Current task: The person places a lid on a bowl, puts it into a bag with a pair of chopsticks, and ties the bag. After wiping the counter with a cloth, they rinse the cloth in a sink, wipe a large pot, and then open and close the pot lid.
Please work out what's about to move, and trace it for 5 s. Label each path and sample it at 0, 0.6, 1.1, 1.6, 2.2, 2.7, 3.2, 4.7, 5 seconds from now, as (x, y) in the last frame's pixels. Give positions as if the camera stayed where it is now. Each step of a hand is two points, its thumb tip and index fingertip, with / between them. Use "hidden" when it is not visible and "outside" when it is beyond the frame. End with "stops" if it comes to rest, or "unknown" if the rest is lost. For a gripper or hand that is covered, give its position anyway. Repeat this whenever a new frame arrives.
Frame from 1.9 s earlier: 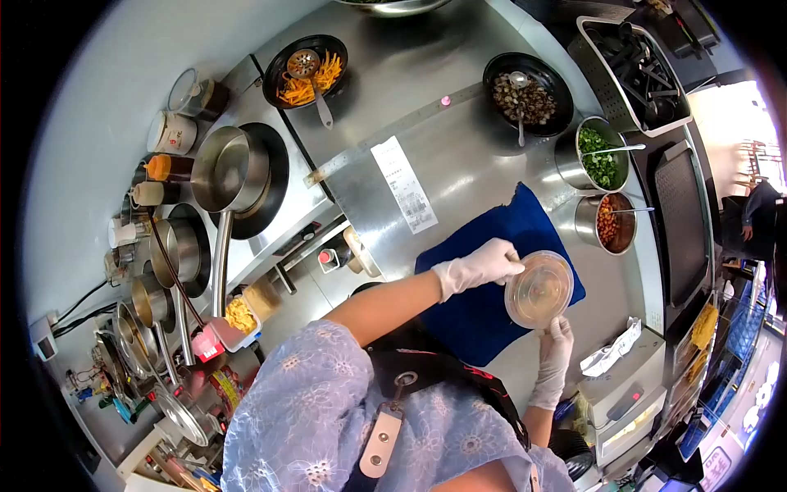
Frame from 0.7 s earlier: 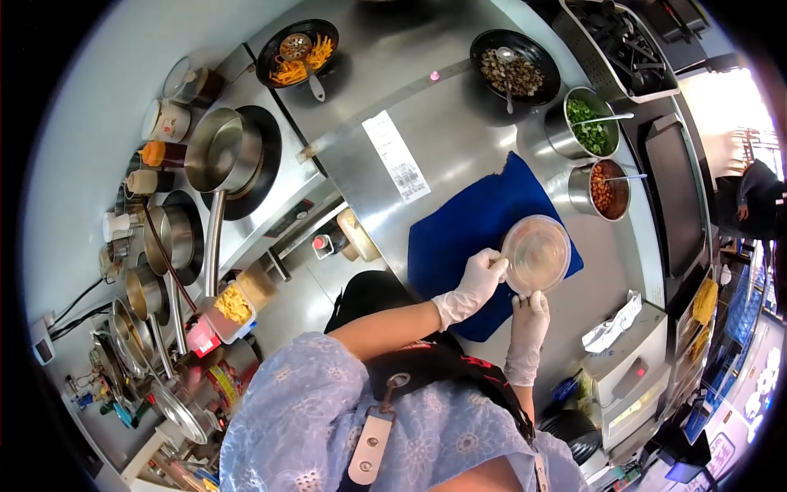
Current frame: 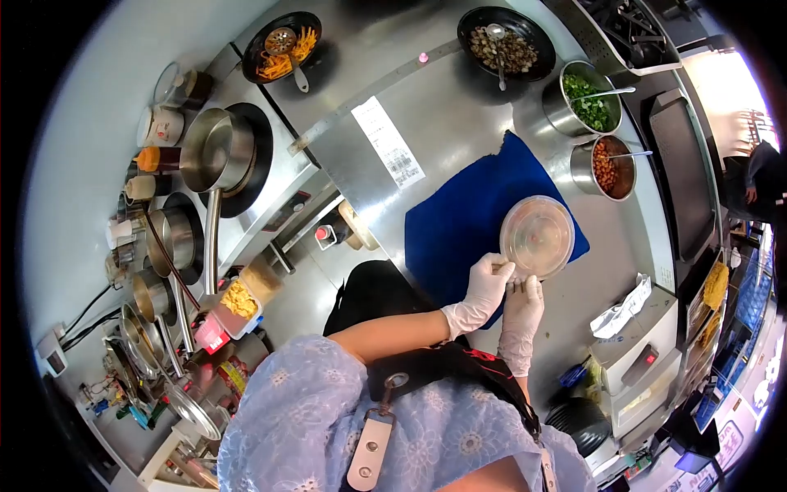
white plastic bag: hidden hidden hidden hidden (504, 395) (497, 408) (460, 425) (440, 412) (464, 363)
left hand: (511, 264)/(510, 263) (514, 213)/(511, 216) (549, 205)/(540, 192) (519, 279)/(581, 276) (523, 280)/(569, 290) (494, 395)/(481, 375) (480, 397)/(453, 392) (445, 390)/(448, 380) (456, 326)/(455, 323)
right hand: (535, 278)/(528, 275) (521, 273)/(577, 235) (533, 269)/(581, 250) (572, 256)/(564, 254) (494, 390)/(490, 395) (494, 412)/(493, 408) (436, 433)/(445, 431) (483, 418)/(476, 414) (436, 378)/(446, 372)

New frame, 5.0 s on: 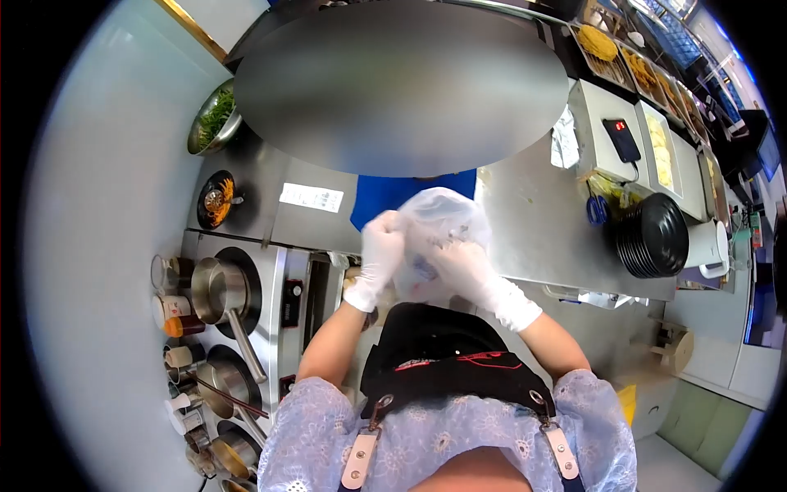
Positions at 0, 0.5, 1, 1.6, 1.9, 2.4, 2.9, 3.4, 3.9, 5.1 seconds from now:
clear round plastic lid: (425, 148) (425, 148) (425, 148) (425, 148) (425, 148) (425, 148) (424, 147) (415, 140) (406, 197) hidden
brown paper takeaway bowl: (425, 155) (425, 155) (425, 155) (425, 155) (425, 155) (425, 155) (426, 152) (416, 145) (406, 199) (398, 196)
white plastic bag: (440, 240) (387, 209) (410, 207) (407, 204) (411, 201) (414, 204) (403, 191) (403, 191) (403, 191) (407, 150)
left hand: (402, 219)/(406, 223) (395, 235)/(395, 216) (394, 219)/(402, 184) (394, 210)/(396, 184) (390, 208)/(397, 188) (394, 215)/(399, 203) (388, 141)/(388, 138) (376, 134)/(378, 134) (370, 194)/(372, 193) (354, 141)/(363, 152)
right hand: (432, 269)/(437, 260) (411, 231)/(425, 211) (440, 218)/(442, 213) (432, 223)/(427, 196) (432, 211)/(428, 202) (440, 208)/(434, 203) (457, 142)/(457, 144) (453, 134)/(452, 136) (439, 193)/(439, 193) (440, 165)/(429, 158)

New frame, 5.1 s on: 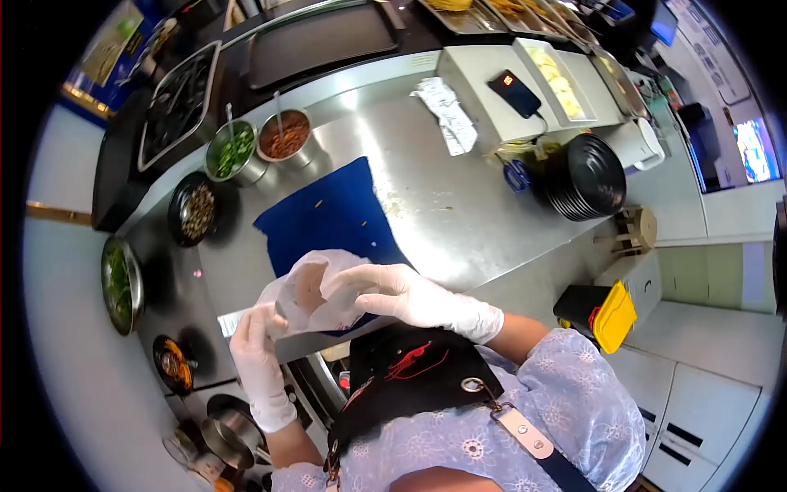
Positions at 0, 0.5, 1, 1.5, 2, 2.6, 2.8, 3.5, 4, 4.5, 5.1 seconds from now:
white plastic bag: (316, 293) (333, 282) (333, 284) (309, 297) (315, 308) (322, 300) (326, 296) (301, 314) (308, 309) (304, 308) (298, 308)
yellow-green chopstick packet: hidden (538, 150) (524, 185) (239, 284) (290, 320) (311, 309) (322, 298) (256, 337) stops
left hand: (261, 309)/(276, 310) (257, 314)/(274, 308) (261, 311)/(273, 303) (254, 313)/(262, 303) (254, 318)/(261, 311) (260, 315)/(266, 306) (269, 319)/(269, 309) (271, 330)/(247, 308) (265, 329)/(273, 330) (271, 330)/(274, 323) (289, 324)/(282, 317)
right hand: (360, 301)/(343, 293) (526, 154)/(538, 151) (512, 220)/(508, 221) (291, 319)/(286, 321) (372, 271)/(356, 255) (381, 262)/(368, 242) (379, 266)/(380, 256) (346, 279)/(352, 253) (358, 265)/(360, 266) (353, 280)/(350, 279) (330, 296)/(320, 293)

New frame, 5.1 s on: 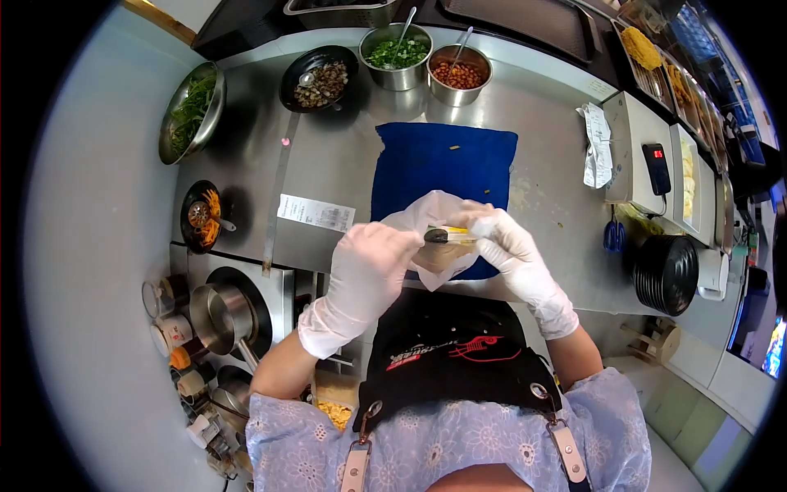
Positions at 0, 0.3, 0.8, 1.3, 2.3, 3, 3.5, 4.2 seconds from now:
white plastic bag: (437, 239) (444, 257) (433, 237) (446, 227) (443, 224) (433, 226) (433, 226) (448, 221)
white paper receipt: (316, 213) (316, 213) (316, 213) (316, 213) (316, 213) (316, 213) (315, 207) (445, 222)
left hand: (414, 248)/(411, 237) (437, 236)/(451, 232) (445, 221)/(436, 224) (455, 240)/(443, 249) (403, 193)/(413, 194) (364, 188)/(372, 197) (310, 211)/(315, 219) (436, 219)/(438, 219)
right hand: (475, 246)/(471, 238) (446, 227)/(442, 194) (460, 236)/(453, 210) (457, 244)/(471, 241) (500, 238)/(502, 231) (490, 245)/(486, 241) (476, 267)/(472, 261) (487, 239)/(458, 241)

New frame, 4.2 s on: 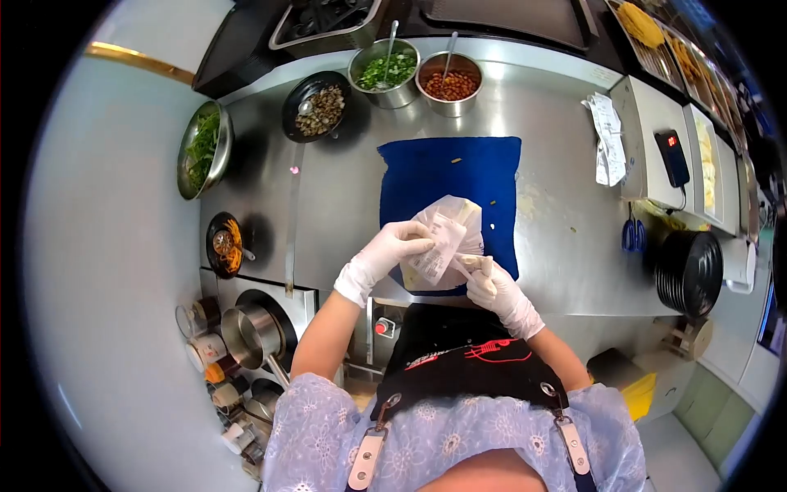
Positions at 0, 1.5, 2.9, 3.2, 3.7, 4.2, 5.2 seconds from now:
white paper receipt: (437, 247) (446, 246) (444, 234) (449, 235) (447, 233) (448, 236) (438, 244)
left hand: (430, 244)/(433, 243) (432, 236)/(439, 215) (438, 247)/(435, 232) (445, 257)/(445, 256) (434, 257)/(435, 244) (415, 241)/(418, 225) (398, 235)/(398, 226)
right hand: (486, 258)/(458, 262) (445, 281)/(450, 264) (447, 266)/(449, 237) (443, 265)/(442, 235) (443, 258)/(442, 251) (456, 253)/(458, 254) (468, 255)/(462, 252)

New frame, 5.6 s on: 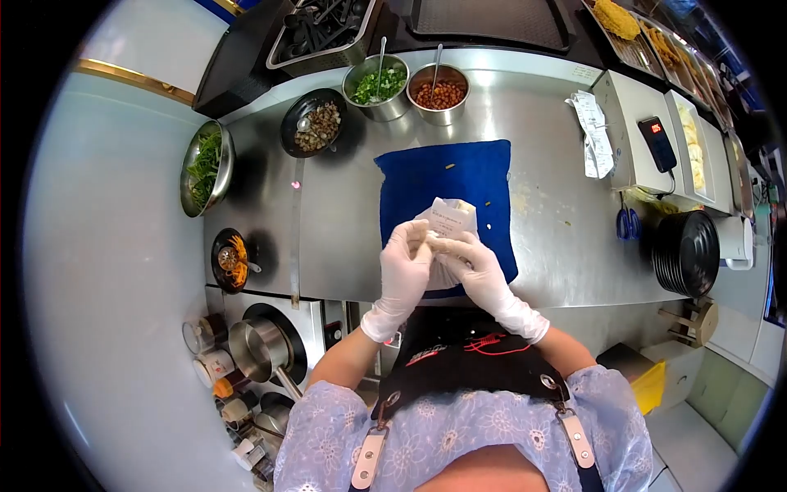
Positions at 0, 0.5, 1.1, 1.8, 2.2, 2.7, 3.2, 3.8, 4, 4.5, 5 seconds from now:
white plastic bag: (444, 240) (443, 244) (469, 261) (740, 359) hidden hidden hidden hidden hidden hidden hidden
left hand: (434, 243)/(428, 226) (432, 243)/(437, 229) (459, 253)/(467, 241) unknown
right hand: (445, 257)/(435, 242) (436, 256)/(438, 239) (445, 264)/(442, 248) (678, 377)/(679, 369) (716, 377)/(718, 372) (754, 343)/(755, 341) unknown

